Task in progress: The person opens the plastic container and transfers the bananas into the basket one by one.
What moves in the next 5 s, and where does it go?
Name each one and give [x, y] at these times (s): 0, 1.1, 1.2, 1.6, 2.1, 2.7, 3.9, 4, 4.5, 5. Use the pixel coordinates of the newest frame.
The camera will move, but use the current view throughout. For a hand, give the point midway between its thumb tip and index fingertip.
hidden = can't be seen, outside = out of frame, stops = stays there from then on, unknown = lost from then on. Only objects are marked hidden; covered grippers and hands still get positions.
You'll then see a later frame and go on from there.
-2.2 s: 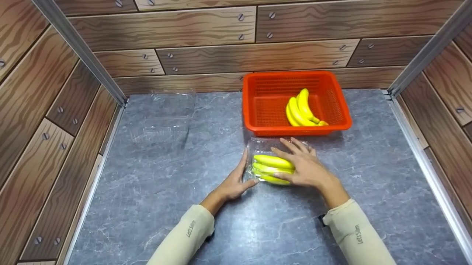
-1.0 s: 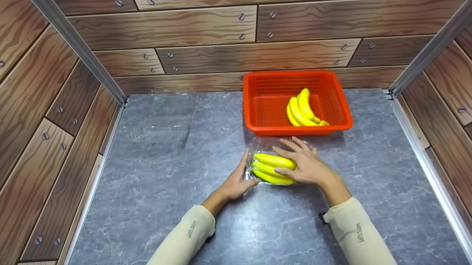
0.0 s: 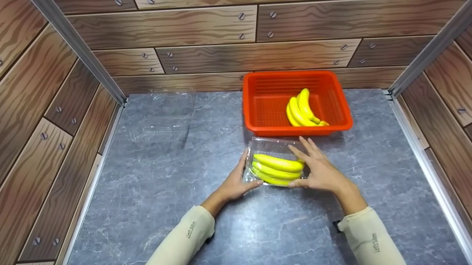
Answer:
left hand: [261, 167] [260, 166] [261, 166] [260, 166] [260, 166] [262, 169] [259, 176] stops
right hand: [294, 168] [293, 165] [293, 164] [296, 160] [299, 157] [304, 156] [314, 123] [316, 120] [320, 122] [319, 146]

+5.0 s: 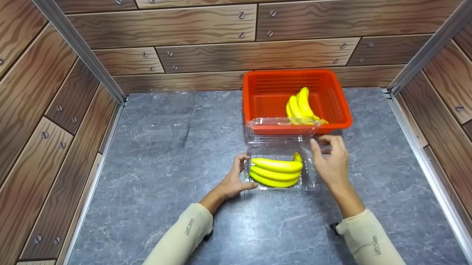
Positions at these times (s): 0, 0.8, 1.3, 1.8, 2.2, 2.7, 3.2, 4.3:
right hand: [319, 144] [285, 173] [286, 180] [285, 180] [284, 180] [284, 179] [285, 180] [287, 175]

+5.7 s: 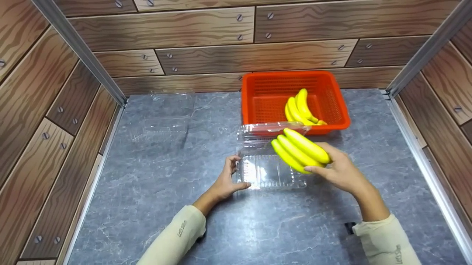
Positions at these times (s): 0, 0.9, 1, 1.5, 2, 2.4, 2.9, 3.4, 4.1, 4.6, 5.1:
bunch of three yellow bananas: [300, 151] [314, 136] [315, 134] [330, 115] [321, 93] [297, 95] [280, 104] [273, 110] stops
right hand: [311, 161] [324, 148] [325, 147] [337, 131] [329, 108] [306, 104] [288, 109] [282, 116] [280, 115] [284, 115] [307, 111]

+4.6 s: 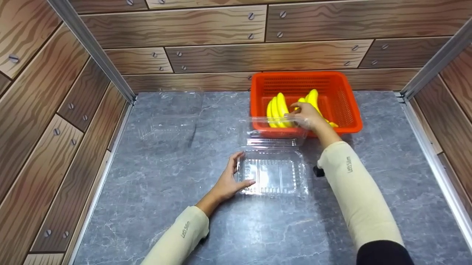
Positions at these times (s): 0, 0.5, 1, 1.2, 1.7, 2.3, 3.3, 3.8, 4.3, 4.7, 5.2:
clear plastic clamshell container: [272, 173] [272, 172] [272, 173] [272, 173] [272, 172] [271, 173] [257, 174] [238, 172] [225, 168] [223, 165] [224, 164]
left hand: [255, 169] [255, 168] [255, 169] [255, 167] [251, 164] [250, 163] [237, 163] [219, 162] [206, 158] [205, 156] [205, 152]
right hand: [293, 116] [317, 113] [310, 157] [306, 158] [303, 158] [303, 159] [290, 159] [271, 157] [258, 154] [256, 151] [256, 149]

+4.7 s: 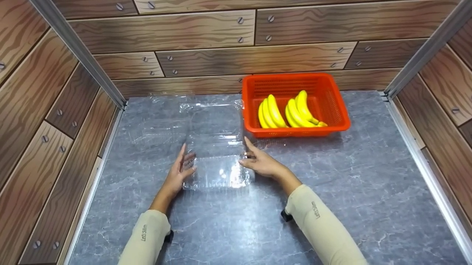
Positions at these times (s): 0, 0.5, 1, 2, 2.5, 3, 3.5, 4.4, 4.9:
clear plastic clamshell container: [218, 167] [218, 166] [216, 166] [221, 165] [220, 159] [221, 154] [218, 145] [218, 138] [219, 137]
left hand: [199, 158] [199, 155] [199, 154] [204, 161] [208, 165] [209, 162] [205, 157] [202, 152] [203, 153]
right hand: [249, 152] [249, 150] [250, 151] [253, 170] [252, 164] [252, 160] [248, 152] unknown

